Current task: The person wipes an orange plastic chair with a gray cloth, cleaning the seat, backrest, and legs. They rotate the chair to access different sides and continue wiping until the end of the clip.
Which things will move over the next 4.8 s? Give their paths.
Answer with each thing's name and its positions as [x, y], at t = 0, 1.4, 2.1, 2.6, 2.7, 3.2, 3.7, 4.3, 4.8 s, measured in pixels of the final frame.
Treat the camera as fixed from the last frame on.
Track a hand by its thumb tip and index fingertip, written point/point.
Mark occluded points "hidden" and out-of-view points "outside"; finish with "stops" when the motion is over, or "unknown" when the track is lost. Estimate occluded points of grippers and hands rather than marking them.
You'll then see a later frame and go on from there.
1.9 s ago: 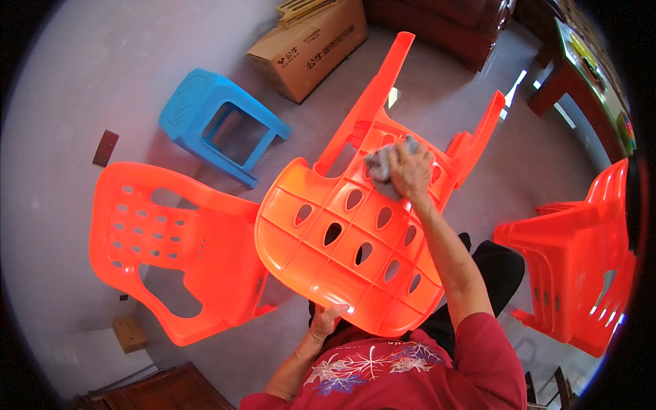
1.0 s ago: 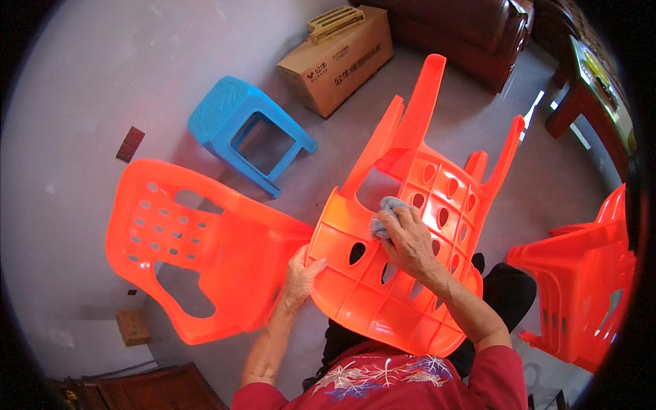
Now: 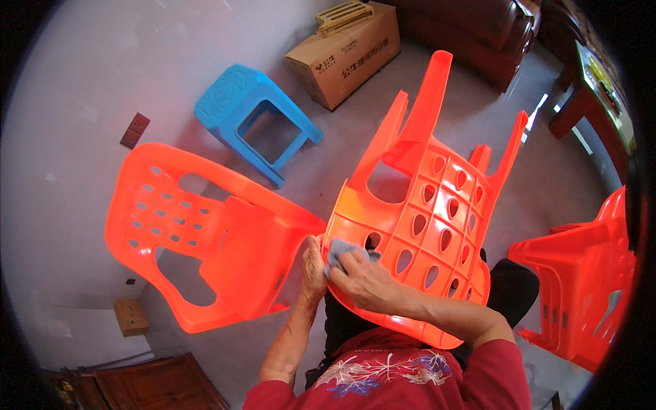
orange plastic armchair: [420, 215] [432, 209] [415, 207] [430, 206] [430, 205] hidden hidden hidden [403, 205]
gray cloth: [342, 256] [409, 273] [461, 237] [450, 248] [448, 249] [484, 235] [512, 190] [500, 192] [470, 163]
left hand: [314, 236]/[334, 235] [326, 239]/[327, 229] [307, 228]/[309, 217] [315, 264]/[318, 252] [325, 274]/[313, 259] unknown
right hand: [342, 284]/[337, 274] [409, 292]/[404, 284] [460, 246]/[459, 237] [451, 256]/[451, 249] [446, 257]/[447, 251] [484, 245]/[492, 230] [505, 202]/[510, 193] [495, 210]/[499, 204] [474, 162]/[473, 159]

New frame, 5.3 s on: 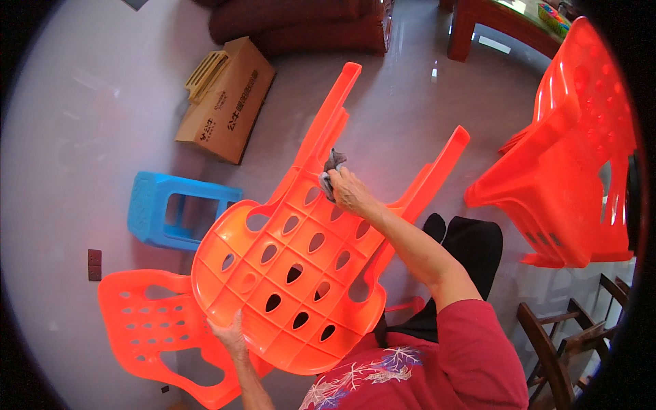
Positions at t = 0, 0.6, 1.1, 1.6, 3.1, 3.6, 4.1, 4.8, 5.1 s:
orange plastic armchair: [305, 234] [309, 239] [309, 238] [306, 241] [304, 245] [286, 203] [340, 227] [351, 205] [370, 184]
gray cloth: [332, 172] [425, 177] [400, 195] [369, 222] [345, 170] [374, 144] [394, 180] [396, 195] [455, 152]
left hand: [238, 309]/[211, 303] [237, 310]/[207, 306] [237, 307]/[207, 300] [238, 310]/[210, 303] [235, 309]/[215, 303] [217, 317]/[178, 308] [222, 392]/[223, 322] [289, 268]/[313, 219] [272, 264]/[305, 215]
right hand: [331, 186]/[333, 178] [431, 182]/[434, 176] [400, 208]/[403, 204] [371, 227]/[371, 209] [343, 159]/[349, 159] [372, 122]/[371, 116] [395, 155]/[397, 141] [401, 167]/[398, 159] [467, 143]/[464, 137]

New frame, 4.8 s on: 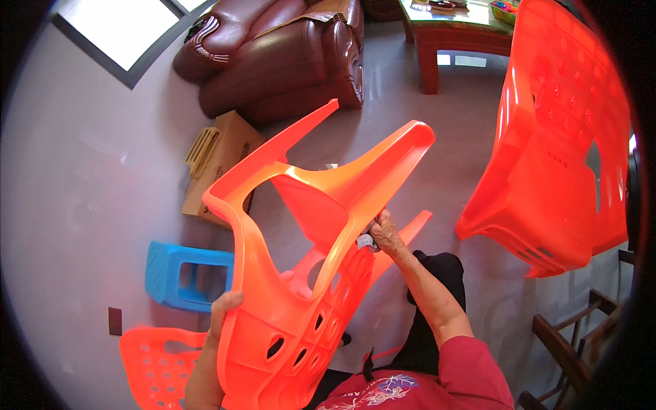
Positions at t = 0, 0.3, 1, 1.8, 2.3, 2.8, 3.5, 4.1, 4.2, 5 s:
orange plastic armchair: [313, 251] [311, 232] [320, 218] [326, 223] [318, 230] [311, 226] [309, 233] [310, 238] [310, 234] [335, 244]
gray cloth: [366, 240] [411, 190] [350, 164] [376, 176] [368, 188] [291, 189] [269, 243] [271, 249] [259, 241] [338, 324]
left hand: [246, 291]/[274, 262] [238, 290]/[267, 259] [254, 299]/[283, 282] [276, 309]/[302, 290] [297, 321]/[316, 302] [312, 326]/[326, 301] [317, 329]/[329, 299] [319, 331]/[327, 298] [318, 328]/[326, 293] [311, 317]/[324, 290]
right hand: [366, 214]/[363, 208] [420, 179]/[417, 174] [359, 185]/[352, 162] [372, 190]/[378, 179] [366, 207]/[362, 191] [296, 194]/[297, 187] [280, 262]/[271, 260] [279, 260]/[264, 252] [269, 253]/[257, 247] [342, 332]/[336, 315]

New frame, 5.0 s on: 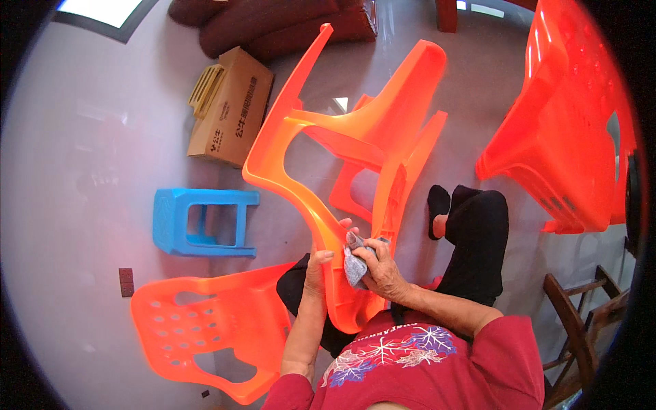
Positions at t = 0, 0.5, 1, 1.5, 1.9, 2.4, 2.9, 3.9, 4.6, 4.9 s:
orange plastic armchair: [354, 169] [349, 176] [348, 173] [350, 154] [340, 149] [333, 142] [331, 140] [344, 155] [355, 145] [356, 142]
gray cloth: [357, 260] [367, 246] [351, 301] [397, 153] [361, 134] [327, 86] [335, 59] [304, 105] [404, 102] [445, 70]
left hand: [329, 253]/[342, 222] [325, 239]/[341, 220] [316, 227]/[337, 220] [327, 219]/[338, 212] [321, 203]/[327, 204] [329, 208]/[331, 204] [336, 218]/[333, 206] [341, 208]/[344, 206] [330, 207]/[333, 200] [328, 210]/[330, 202]
right hand: [361, 270]/[355, 251] [372, 259]/[376, 238] [355, 307]/[344, 302] [404, 167]/[404, 147] [360, 140]/[357, 126] [339, 69]/[337, 66] [339, 45]/[339, 46] [308, 125]/[307, 110] [406, 119]/[399, 97] [438, 75]/[451, 62]

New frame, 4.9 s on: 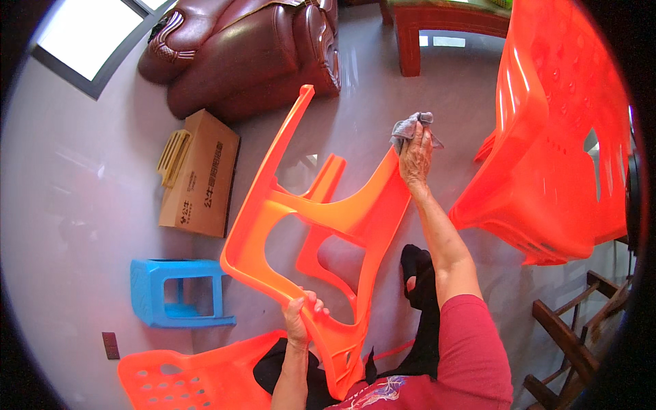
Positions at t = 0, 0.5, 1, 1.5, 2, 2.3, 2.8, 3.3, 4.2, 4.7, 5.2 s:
orange plastic armchair: [323, 225] [320, 233] [319, 234] [319, 216] [303, 190] [290, 209] [294, 216] [291, 208] [260, 254] [252, 253] [242, 263]
gray cloth: [412, 131] [384, 211] [375, 232] [399, 208] [350, 252] [345, 286] [352, 191] [428, 214] [381, 258] [345, 190] [350, 282]
left hand: [299, 298]/[301, 288] [298, 289]/[304, 285] [298, 290]/[304, 285] [276, 250]/[279, 250] [255, 236]/[247, 219] [237, 255]/[228, 235] [253, 275]/[244, 250] [244, 291]/[237, 269] [284, 350]/[280, 332] [284, 358]/[287, 336] [289, 349]/[288, 331]
right hand: [404, 138]/[418, 122] [376, 224]/[385, 205] [371, 236]/[392, 218] [381, 204]/[395, 198] [343, 238]/[340, 242] [336, 280]/[334, 275] [334, 217]/[343, 189] [420, 212]/[431, 214] [365, 261]/[384, 251] [340, 203]/[336, 183] [351, 309]/[338, 291]

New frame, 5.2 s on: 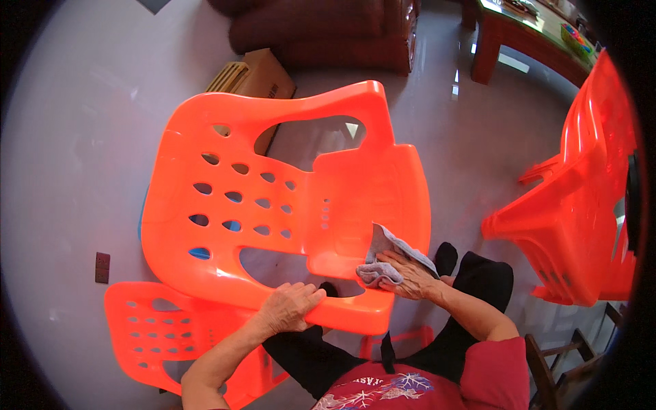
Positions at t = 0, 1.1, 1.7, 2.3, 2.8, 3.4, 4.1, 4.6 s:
orange plastic armchair: [292, 210] [289, 204] [305, 198] [293, 214] [265, 212] [251, 200] [243, 201] [240, 202]
gray cloth: [390, 259] [316, 261] [403, 146] [439, 222] [366, 220] [222, 232] [283, 99] [356, 79]
left hand: [313, 315]/[319, 295] [308, 323]/[322, 301] [303, 327]/[317, 305] [304, 317]/[318, 295] [202, 280]/[159, 268] [153, 240]/[142, 223] stops
right hand: [383, 287]/[374, 265] [324, 280]/[307, 268] [400, 146]/[408, 139] [416, 232]/[424, 217] [361, 228]/[361, 219] [218, 250]/[214, 235] [276, 110]/[284, 104] [344, 83]/[354, 82]

